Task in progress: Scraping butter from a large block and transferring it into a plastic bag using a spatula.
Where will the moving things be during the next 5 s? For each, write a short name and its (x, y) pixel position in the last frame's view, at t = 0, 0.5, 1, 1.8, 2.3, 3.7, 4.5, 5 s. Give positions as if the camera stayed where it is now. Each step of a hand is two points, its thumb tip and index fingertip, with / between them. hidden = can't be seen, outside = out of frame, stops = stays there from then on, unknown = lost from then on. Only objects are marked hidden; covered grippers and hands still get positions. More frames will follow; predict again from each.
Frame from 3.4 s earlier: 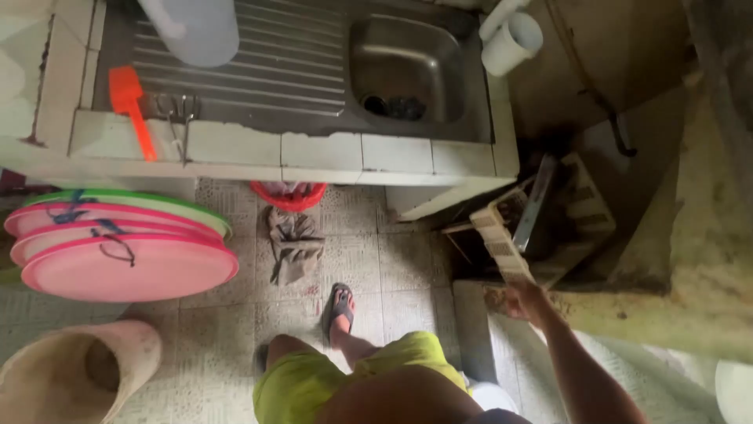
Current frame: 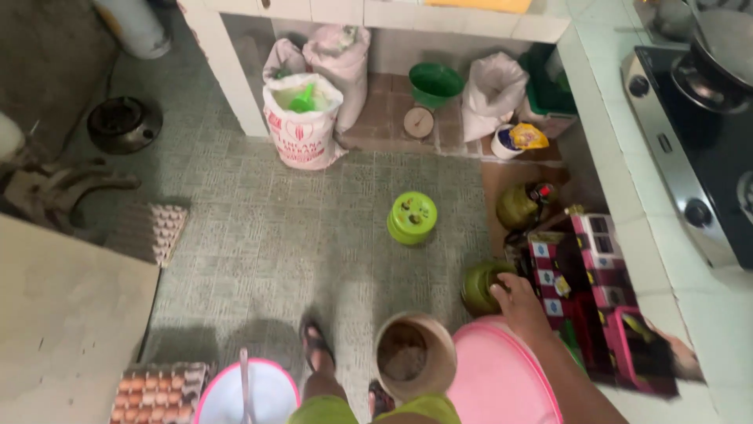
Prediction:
butter block in clear plastic wrap: (476, 5) (476, 5) (476, 5) (476, 5) (487, 4) outside stops

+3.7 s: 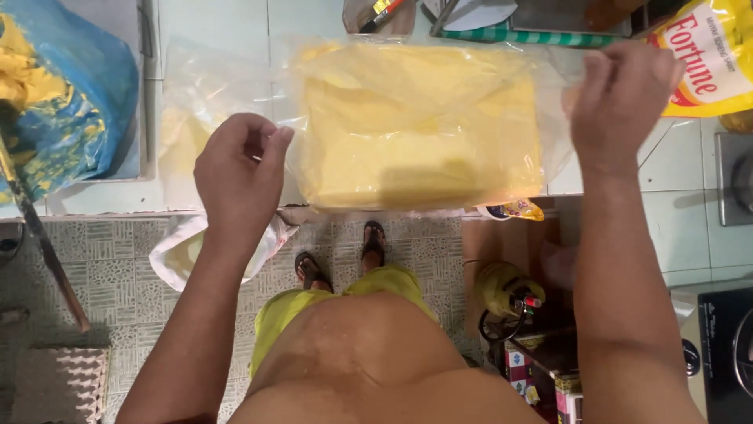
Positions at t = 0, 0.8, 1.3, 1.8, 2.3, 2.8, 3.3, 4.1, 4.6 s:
butter block in clear plastic wrap: (419, 125) (421, 124) (419, 124) (421, 136) (412, 140) (422, 138) (427, 127) stops
left hand: (284, 131)/(275, 143) (258, 111)/(265, 81) (265, 113)/(276, 99) (263, 220)/(275, 221) (244, 215)/(259, 206) (311, 118)/(310, 96) (329, 135)/(305, 109) (311, 108)/(305, 129) (328, 105)/(315, 101)
right hand: (599, 50)/(605, 58) (633, 154)/(695, 136) (605, 109)/(643, 64) (588, 203)/(603, 196) (561, 222)/(573, 226) (521, 81)/(510, 77) (571, 13)/(565, 1) (577, 13)/(566, 7) (578, 9)/(570, 1)

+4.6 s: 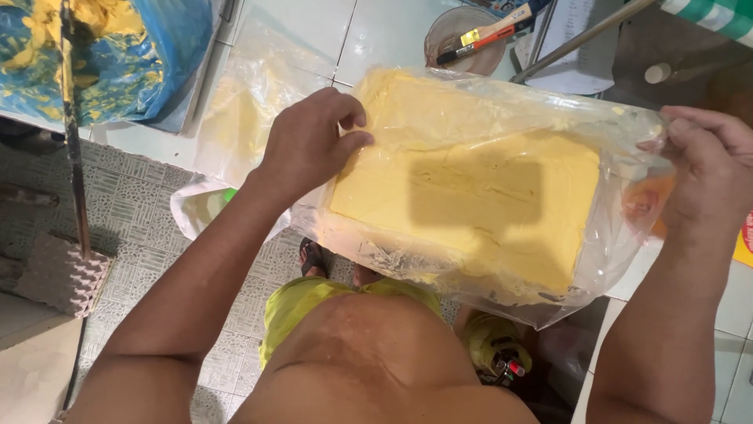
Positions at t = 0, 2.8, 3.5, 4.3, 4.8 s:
long black-handled metal scraper: (72, 132) (108, 118) outside hidden hidden
pink spatula: hidden outside (337, 189) outside outside
left hand: (370, 137)/(359, 129) (18, 176)/(55, 187) outside unknown
right hand: (674, 127)/(668, 115) outside (350, 298)/(349, 296) outside outside

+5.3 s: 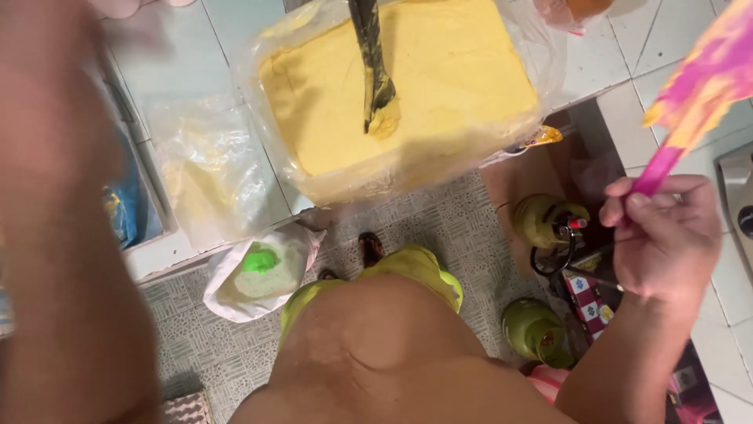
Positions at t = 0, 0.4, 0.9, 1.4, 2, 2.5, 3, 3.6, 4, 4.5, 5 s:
butter block in clear plastic wrap: (398, 94) (398, 94) (396, 129) (372, 123) stops
pink spatula: (688, 118) (637, 181) (561, 225) (484, 156) (429, 172) (370, 187) (476, 187) (378, 226) (400, 203) (471, 194) (431, 215)
left hand: (128, 2)/(118, 1) (278, 191)/(302, 183) (308, 193)/(309, 191) (306, 190)/(304, 193) (303, 192)/(303, 197) (303, 191)/(304, 193) (303, 188)/(300, 194) (296, 187)/(294, 187) (295, 192)/(296, 193) (306, 193)/(308, 196) (304, 185)/(304, 190)
right hand: (629, 201)/(654, 191) (606, 237)/(607, 240) (526, 262)/(540, 262) (473, 194)/(468, 191) (431, 205)/(427, 200) (394, 217)/(391, 211) (531, 204)/(523, 211) (449, 231)/(430, 228) (462, 211)/(455, 212) (528, 206)/(516, 216) (489, 228)/(477, 230)

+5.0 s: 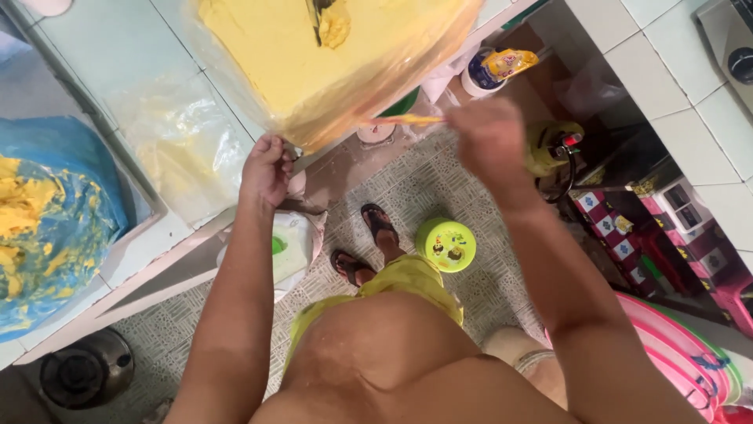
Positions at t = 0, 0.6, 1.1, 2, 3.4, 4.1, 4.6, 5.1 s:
butter block in clear plastic wrap: (332, 57) (349, 64) (360, 52) (350, 31) (365, 40) stops
pink spatula: (406, 119) (420, 99) (354, 141) (328, 163) (338, 160) (355, 167) (340, 150) (320, 178)
left hand: (278, 134)/(279, 139) (281, 136)/(278, 140) (283, 137)/(283, 137) (286, 144)/(291, 141) (292, 145)/(296, 140) (287, 144)/(293, 141) (288, 143)/(293, 140) (284, 123)/(288, 123)
right hand: (466, 114)/(455, 122) (458, 108)/(460, 116) (397, 149)/(401, 156) (363, 180)/(363, 179) (371, 180)/(375, 180) (380, 189)/(380, 192) (365, 177)/(367, 180) (330, 219)/(335, 223)

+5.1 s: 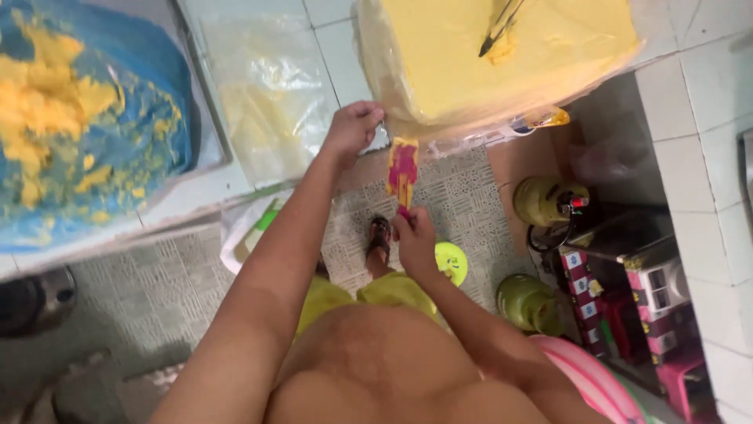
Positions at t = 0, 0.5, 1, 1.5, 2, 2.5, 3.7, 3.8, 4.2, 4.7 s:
butter block in clear plastic wrap: (497, 61) (478, 78) (471, 85) (463, 81) (452, 57) (431, 65) (471, 44) (473, 39) (474, 36) (471, 46)
pink spatula: (404, 177) (406, 163) (395, 180) (397, 176) (414, 172) (452, 162) (434, 173) (491, 149) (458, 179) (585, 118)
left hand: (383, 111)/(385, 112) (382, 113)/(384, 114) (381, 113)/(385, 114) (381, 115)/(383, 115) (382, 131)/(387, 131) (383, 138)/(385, 138) (386, 143)/(387, 143) stops
right hand: (399, 220)/(405, 225) (392, 203)/(394, 210) (384, 214)/(387, 221) (381, 214)/(383, 221) (401, 199)/(398, 200) (429, 200)/(428, 199) (422, 190)/(419, 190) (473, 171)/(469, 171) (455, 198)/(450, 201) (565, 173)/(555, 167)

